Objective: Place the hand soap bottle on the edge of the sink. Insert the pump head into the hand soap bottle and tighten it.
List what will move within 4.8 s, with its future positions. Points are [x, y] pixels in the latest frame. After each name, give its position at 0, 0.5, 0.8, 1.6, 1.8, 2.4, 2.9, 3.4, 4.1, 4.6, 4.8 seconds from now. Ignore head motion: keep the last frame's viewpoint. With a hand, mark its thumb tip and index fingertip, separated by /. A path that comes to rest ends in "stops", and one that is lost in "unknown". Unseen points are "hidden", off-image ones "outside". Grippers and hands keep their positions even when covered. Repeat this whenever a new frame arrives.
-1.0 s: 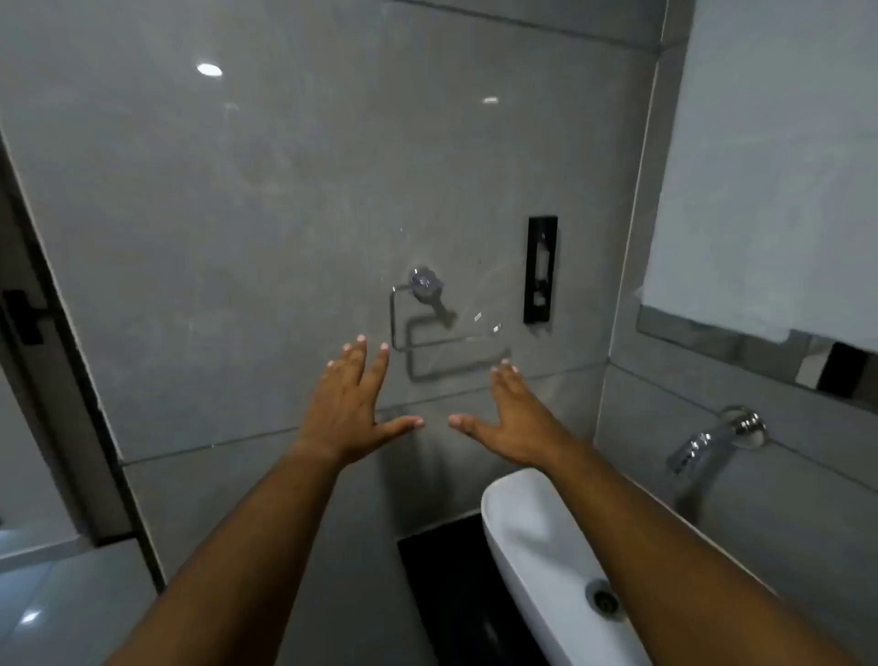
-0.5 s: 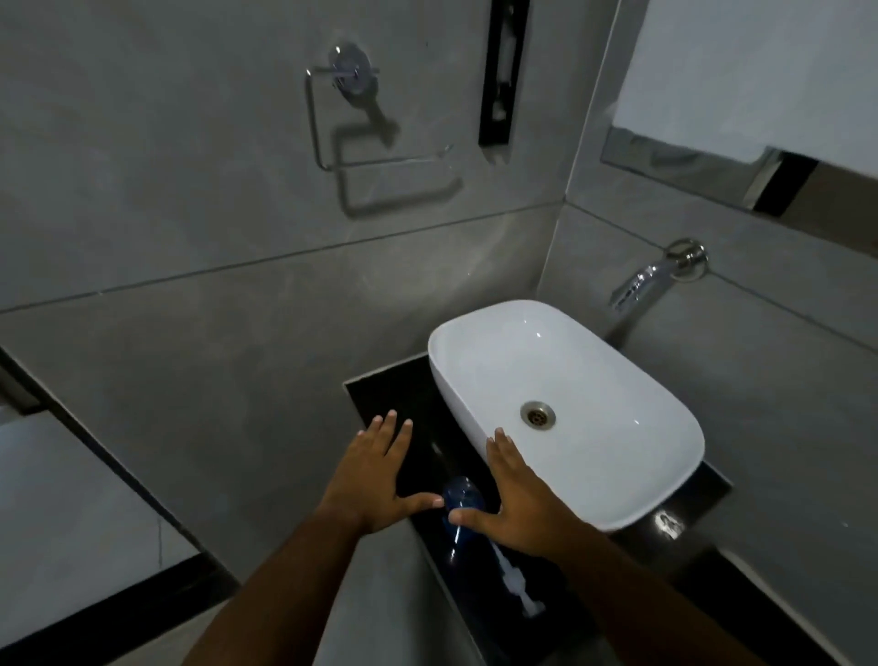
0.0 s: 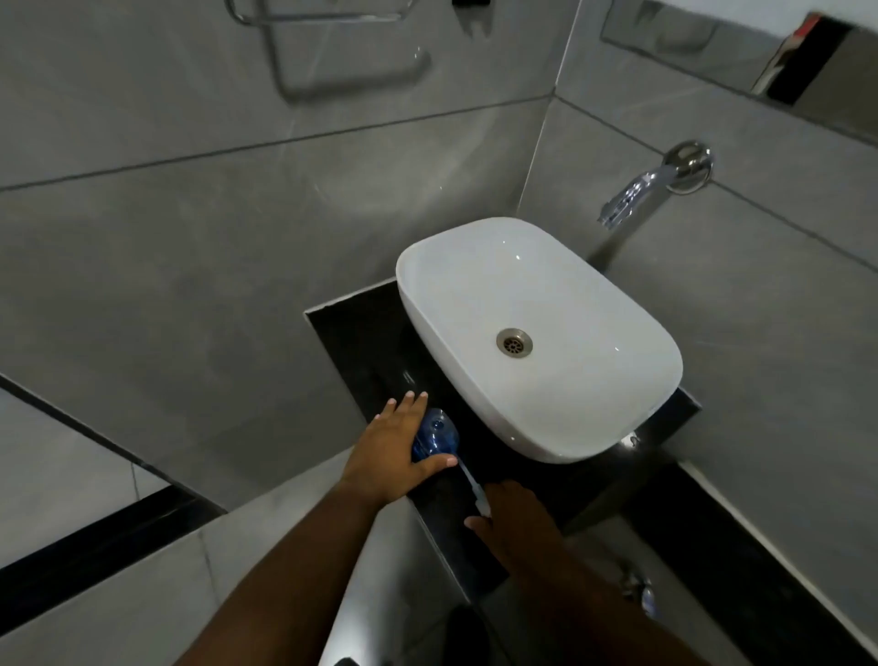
white pump head with tube: [480, 501] [482, 453] [490, 396] [435, 416] stops
right hand: [467, 516]/[483, 488] [479, 463]/[482, 443] [479, 399]/[488, 379] [420, 424]/[433, 413] [431, 419]/[439, 404] [433, 428]/[429, 401] [435, 423]/[441, 410] [435, 432]/[431, 401] [428, 430]/[428, 399] [434, 427]/[432, 407] [424, 432]/[436, 414]

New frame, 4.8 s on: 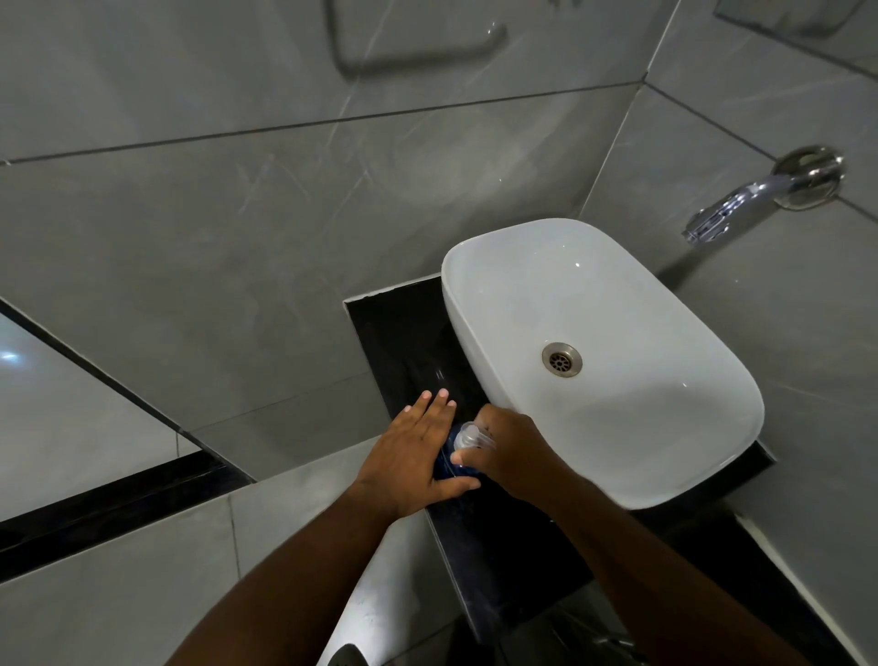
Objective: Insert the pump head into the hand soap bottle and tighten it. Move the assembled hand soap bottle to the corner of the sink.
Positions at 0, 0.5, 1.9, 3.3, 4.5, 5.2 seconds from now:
blue hand soap bottle: [457, 456] [456, 457] [457, 454] [454, 457] [423, 389] [365, 289]
white pump head with tube: [471, 438] [472, 439] [465, 440] [464, 436] [424, 369] [372, 270]
left hand: [478, 477]/[452, 397] [479, 478]/[453, 398] [475, 478]/[450, 399] [477, 475]/[451, 400] [440, 402]/[407, 341] [379, 300]/[361, 275]
right hand: [452, 451]/[467, 432] [460, 446]/[462, 425] [471, 455]/[467, 417] [460, 452]/[466, 398] [437, 381]/[435, 381] [381, 284]/[378, 298]

